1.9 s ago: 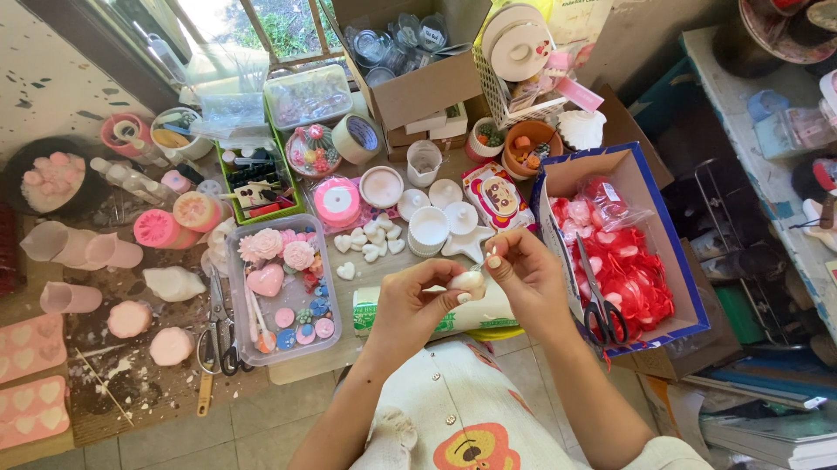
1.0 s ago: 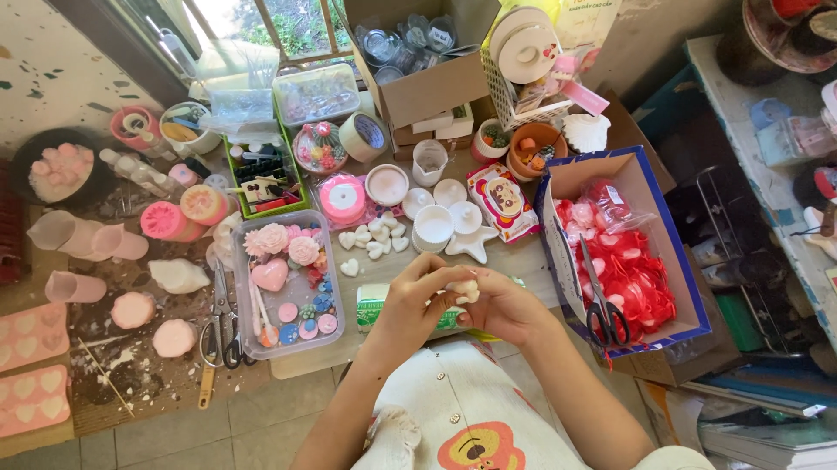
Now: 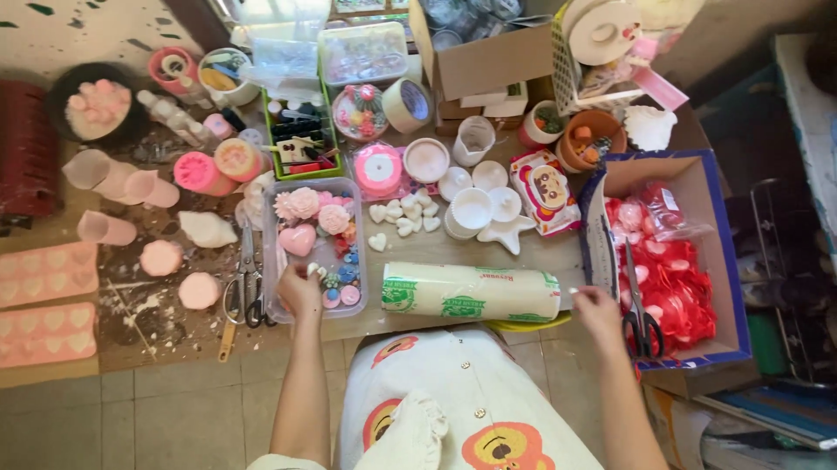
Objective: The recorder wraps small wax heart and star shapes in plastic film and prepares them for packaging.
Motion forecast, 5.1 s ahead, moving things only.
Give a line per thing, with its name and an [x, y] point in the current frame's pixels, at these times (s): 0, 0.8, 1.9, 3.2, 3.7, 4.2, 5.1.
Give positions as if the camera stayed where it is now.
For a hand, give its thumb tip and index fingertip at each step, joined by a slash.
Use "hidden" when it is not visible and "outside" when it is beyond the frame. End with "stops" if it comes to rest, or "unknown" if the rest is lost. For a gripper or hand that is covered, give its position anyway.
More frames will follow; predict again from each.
white wax heart: [377, 242] [377, 242] [377, 242] [377, 242] [377, 242] [367, 241] [491, 236]
left hand: [317, 272]/[306, 268] [446, 308]/[445, 278] [428, 322]/[427, 316] [470, 286]/[468, 285] [461, 313]/[463, 305] [458, 317]/[460, 310] [476, 273]/[477, 267]
right hand: [578, 293]/[581, 289] [485, 283]/[481, 277] [480, 269]/[479, 267] [501, 284]/[496, 280] [380, 253]/[383, 235] [371, 249]/[371, 230] [491, 236]/[487, 230]

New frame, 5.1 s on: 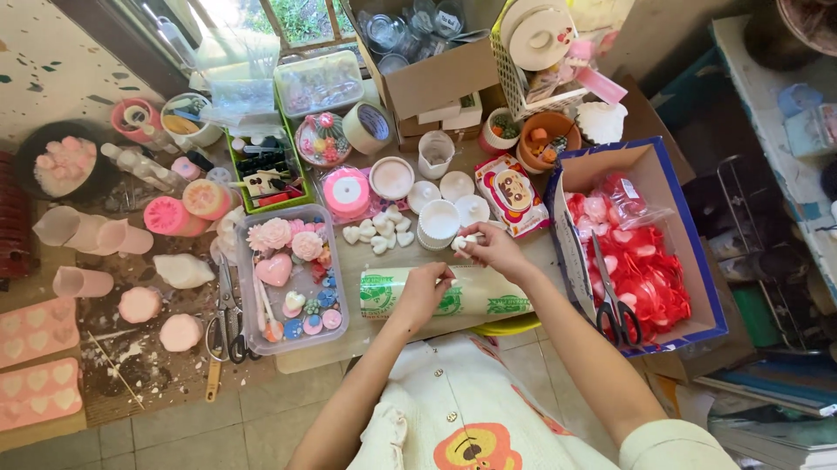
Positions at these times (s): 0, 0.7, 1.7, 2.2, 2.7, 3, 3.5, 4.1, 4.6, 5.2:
white wax heart: [460, 243] [447, 280] [449, 278] [448, 274] stops
black-handled scissors: [611, 299] [611, 299] [611, 299] [611, 299] [611, 299] [611, 299] [620, 299] [508, 319] [536, 304] [524, 304]
left hand: [449, 282]/[450, 276] [445, 271]/[445, 266] [445, 265]/[443, 264] [437, 260]/[439, 258] [450, 276]/[450, 260] [447, 272]/[447, 261] stops
right hand: [461, 243]/[458, 237] [456, 272]/[441, 272] [461, 277]/[449, 279] [451, 284]/[442, 263] [450, 278]/[446, 270] [471, 276]/[473, 251] [621, 332]/[637, 328] [529, 317]/[505, 352] [543, 328]/[561, 306] [541, 325]/[549, 303]

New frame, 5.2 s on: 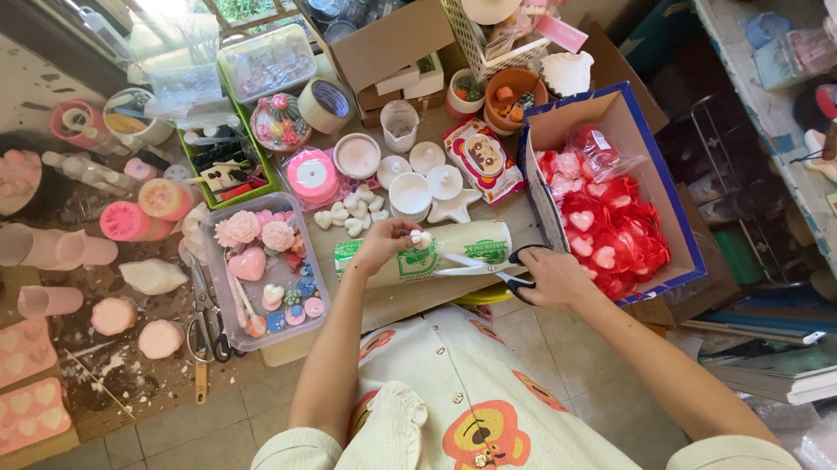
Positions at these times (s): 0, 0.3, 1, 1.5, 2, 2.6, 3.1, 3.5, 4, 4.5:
white wax heart: [421, 240] [423, 241] [400, 183] [468, 197] [459, 204] [470, 197] [520, 195] [540, 126] [573, 132] [562, 141]
black-handled scissors: [500, 269] [464, 277] [514, 271] [597, 246] [607, 260] stops
left hand: [418, 239]/[421, 230] [418, 242]/[422, 232] [396, 190]/[399, 181] [447, 203]/[451, 190] [434, 207]/[440, 195] [447, 188]/[460, 181] [509, 172]/[519, 174] [529, 123]/[530, 118] [561, 129]/[561, 116] [564, 135]/[557, 116]
right hand: [516, 287]/[523, 264] [482, 296]/[495, 275] [507, 282]/[522, 271] [597, 270]/[616, 265] [474, 234]/[482, 232] [482, 208]/[493, 200] [526, 184]/[552, 165] [604, 114]/[561, 129] [614, 98]/[600, 120] [566, 125]/[557, 134]

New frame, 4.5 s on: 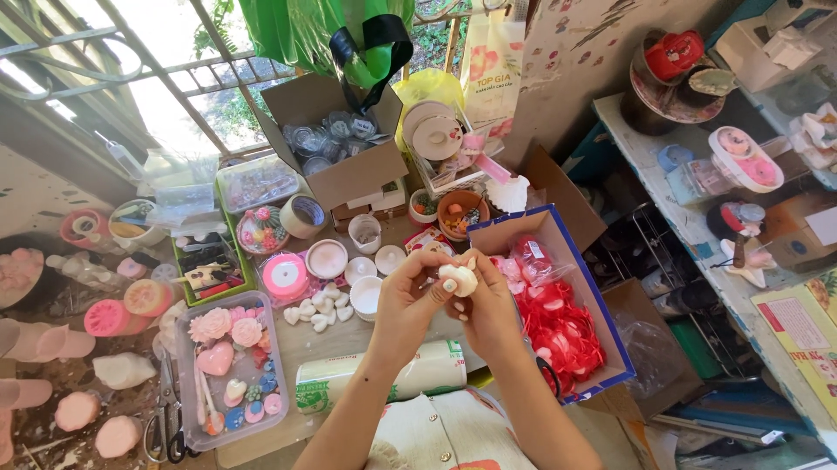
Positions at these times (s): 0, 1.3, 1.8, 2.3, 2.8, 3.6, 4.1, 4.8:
white wax heart: [459, 279] [454, 267] [464, 270] [457, 282] [464, 297] [446, 273] [340, 330] [257, 375]
left hand: [452, 279]/[449, 263] [457, 276]/[451, 247] [468, 293]/[444, 237] [457, 291]/[439, 232] [457, 305]/[460, 263] [438, 276]/[443, 264] [307, 341]/[304, 338] [294, 372]/[287, 376]
right hand: [467, 264]/[461, 271] [463, 286]/[455, 278] [480, 287]/[477, 271] [471, 276]/[476, 265] [471, 278]/[467, 282] [448, 303]/[461, 255] [459, 339]/[462, 312] [466, 356]/[465, 349]

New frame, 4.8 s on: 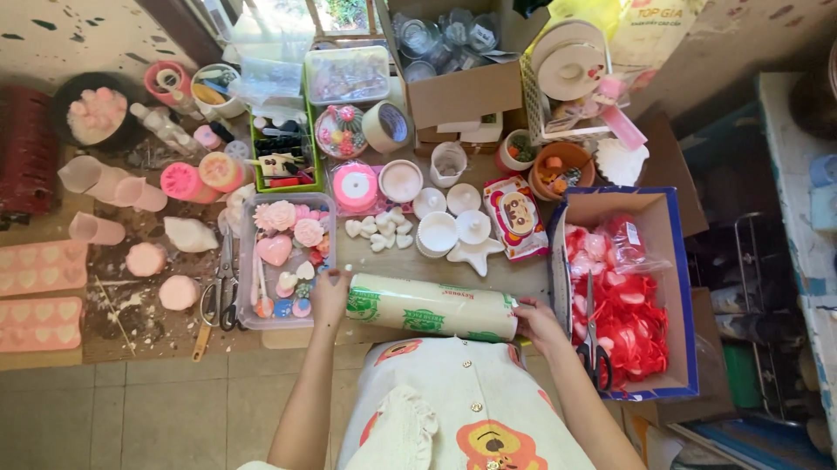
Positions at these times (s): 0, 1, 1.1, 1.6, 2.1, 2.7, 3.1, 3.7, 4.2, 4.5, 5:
left hand: [346, 273]/[338, 274] [358, 299]/[348, 295] [359, 298]/[348, 293] [359, 293]/[344, 290] [360, 293]/[345, 289] [358, 290]/[351, 293] [452, 281]/[440, 258] [488, 268]/[490, 264] [495, 277]/[496, 263] [497, 286]/[495, 284] [490, 287]/[490, 285]
right hand: [515, 307]/[515, 300] [494, 300]/[491, 288] [494, 299]/[492, 291] [486, 275]/[488, 276] [493, 288]/[497, 284] [491, 287]/[494, 284] [490, 276]/[491, 274] [503, 279]/[500, 268] [466, 240]/[462, 232] [391, 224]/[405, 207] [397, 219]/[401, 221]

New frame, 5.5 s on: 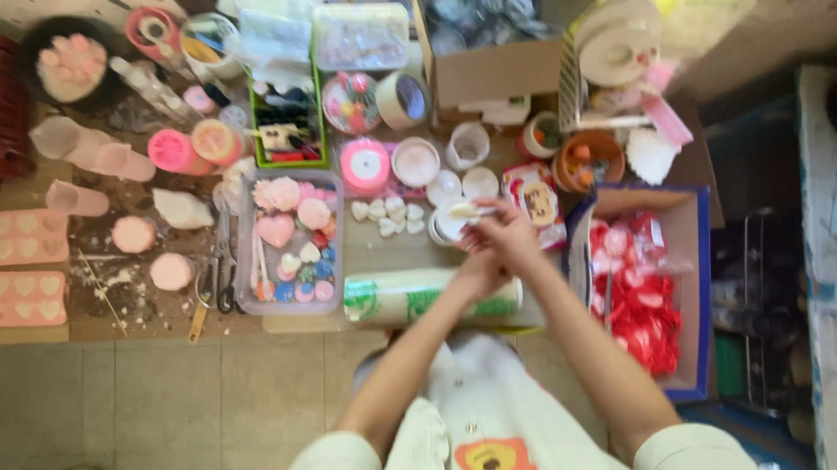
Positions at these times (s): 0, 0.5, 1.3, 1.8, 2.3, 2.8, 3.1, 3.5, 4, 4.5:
white wax heart: [463, 211] [540, 247] [508, 270] [512, 277] [505, 271] [508, 273] [504, 272] [503, 275] [501, 273] [515, 275]
left hand: [509, 271]/[511, 262] [518, 280]/[522, 274] [514, 264]/[518, 259] [513, 256]/[512, 253] [499, 250]/[501, 250] [497, 278]/[496, 268] [487, 263]/[486, 260] [492, 266]/[493, 263] [496, 262]/[497, 262] [504, 281]/[501, 270]
right hand: [479, 217]/[472, 203] [549, 246]/[553, 236] [524, 258]/[508, 258] [515, 285]/[514, 256] [507, 278]/[508, 263] [508, 278]/[506, 263] [507, 278]/[506, 268] [508, 284]/[507, 272] [505, 282]/[505, 273] [531, 291]/[536, 281]

